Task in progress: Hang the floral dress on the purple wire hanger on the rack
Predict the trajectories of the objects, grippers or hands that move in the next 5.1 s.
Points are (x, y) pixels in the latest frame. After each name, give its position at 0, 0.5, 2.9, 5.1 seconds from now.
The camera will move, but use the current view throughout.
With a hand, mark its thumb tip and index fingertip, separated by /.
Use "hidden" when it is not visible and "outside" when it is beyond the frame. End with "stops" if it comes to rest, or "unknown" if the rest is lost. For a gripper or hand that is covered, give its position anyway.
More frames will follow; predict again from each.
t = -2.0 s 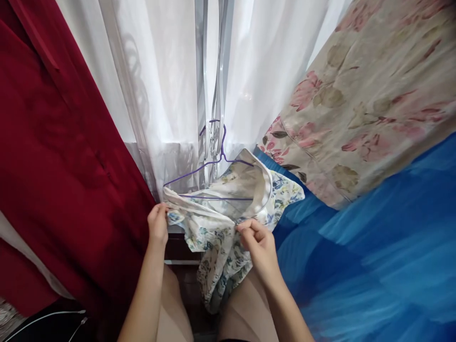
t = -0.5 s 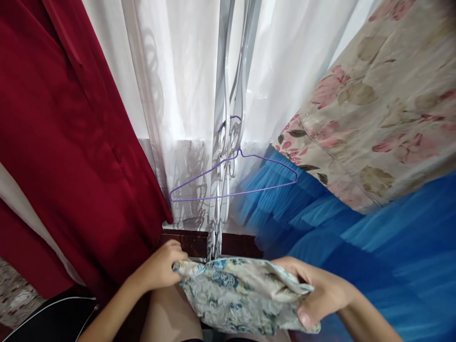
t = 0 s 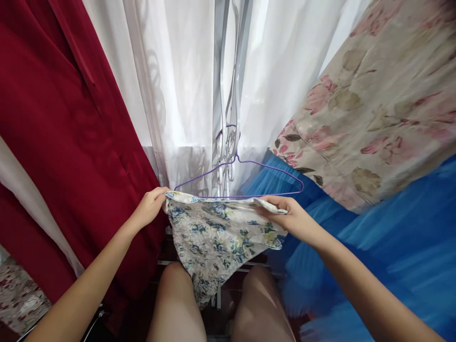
white dress with blue floral print: (216, 237) (222, 238) (237, 238) (203, 242)
purple wire hanger: (237, 171) (237, 171) (235, 167) (219, 171)
left hand: (168, 195)/(175, 197) (172, 194)/(173, 200) (204, 176)/(199, 181) unknown
right hand: (258, 214)/(254, 210) (260, 197)/(258, 197) (302, 200)/(284, 210) (214, 255)/(217, 267)

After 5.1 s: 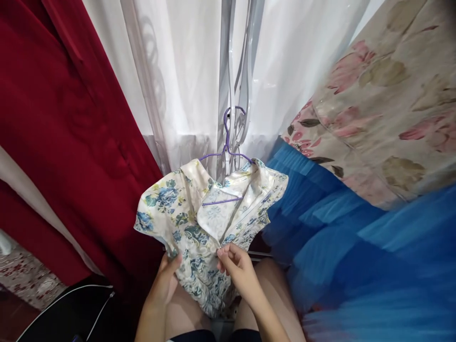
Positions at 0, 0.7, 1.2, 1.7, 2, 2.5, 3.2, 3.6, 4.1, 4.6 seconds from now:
white dress with blue floral print: (207, 236) (216, 223) (217, 225) (219, 232) (217, 209) (244, 236) (267, 284) (224, 249) (225, 223) (234, 235)
right hand: (219, 249)/(221, 260) (220, 224)/(225, 239) (230, 173)/(228, 183) (222, 188)/(226, 196) (229, 219)/(236, 227) unknown

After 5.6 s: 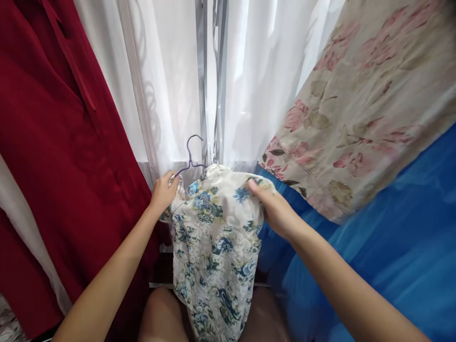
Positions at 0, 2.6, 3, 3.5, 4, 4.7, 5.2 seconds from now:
white dress with blue floral print: (215, 242) (204, 245) (237, 244) (213, 243) (219, 243) (237, 254) (260, 281)
purple wire hanger: (191, 165) (220, 180) stops
left hand: (181, 178)/(180, 180) (179, 271)/(160, 260) (225, 294)/(226, 293) (230, 303)/(231, 311) (226, 206)/(228, 202) (200, 231)/(201, 235) (255, 270)/(263, 280)
right hand: (247, 185)/(232, 179) (216, 273)/(218, 284) (222, 283)/(227, 301) (233, 192)/(235, 204) (231, 201)/(234, 210) (269, 235)/(268, 243) (249, 274)/(242, 270)

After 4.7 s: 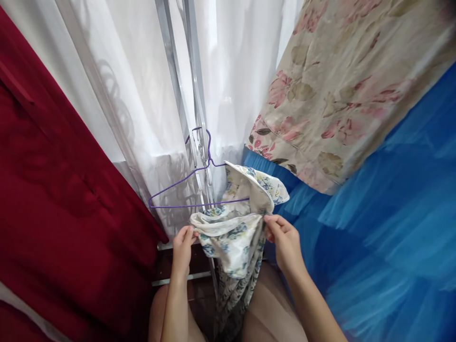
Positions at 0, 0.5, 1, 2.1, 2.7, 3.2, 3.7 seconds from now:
white dress with blue floral print: (237, 242) (263, 266) (238, 298) (199, 237) (220, 228) (240, 255) (224, 254)
purple wire hanger: (208, 176) (208, 176) (208, 176) (212, 170) (210, 163) (211, 170) (196, 171)
left hand: (195, 226)/(196, 230) (259, 258)/(267, 266) (221, 323)/(223, 310) (192, 186)/(196, 178) (179, 198)/(179, 202) (172, 196)/(178, 194) (151, 200)/(148, 206)
right hand: (266, 216)/(266, 224) (251, 260)/(243, 257) (252, 324)/(238, 310) (226, 213)/(226, 216) (256, 176)/(258, 165) unknown

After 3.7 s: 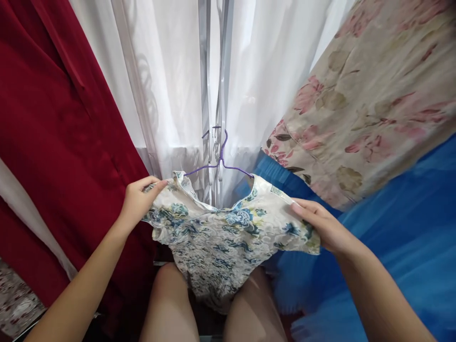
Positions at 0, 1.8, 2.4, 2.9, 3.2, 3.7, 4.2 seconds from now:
white dress with blue floral print: (222, 242) (190, 227) (203, 221) (198, 224) (197, 234) (200, 216) (218, 257)
left hand: (166, 184)/(163, 189) (162, 268)/(179, 247) (207, 266)/(206, 261) (202, 275)/(203, 284) (192, 225)/(192, 209) (136, 168)/(142, 171) unknown
right hand: (290, 197)/(272, 206) (208, 255)/(210, 263) (209, 263)/(214, 277) (204, 187)/(205, 195) (207, 188)/(210, 197) (210, 211)/(216, 222) (246, 240)/(248, 251)

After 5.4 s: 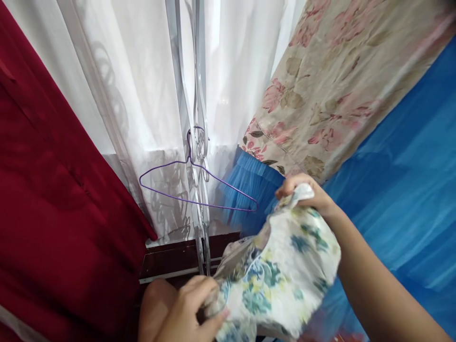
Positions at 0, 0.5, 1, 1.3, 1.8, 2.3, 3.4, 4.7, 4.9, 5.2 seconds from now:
white dress with blue floral print: (274, 276) (198, 245) (206, 221) (207, 233) (209, 235) (211, 221) (192, 238) (198, 231) (196, 233) (194, 232)
purple wire hanger: (192, 176) (192, 176) (192, 176) (190, 164) (191, 165) (163, 158) (211, 152) (211, 165) stops
left hand: (222, 309)/(224, 295) (125, 243)/(136, 244) (147, 165)/(154, 166) (159, 165)/(160, 162) (168, 175)/(173, 165) (156, 168)/(154, 180) (141, 234)/(157, 219) unknown
right hand: (280, 200)/(277, 201) (224, 190)/(216, 189) (227, 183)/(218, 185) unknown

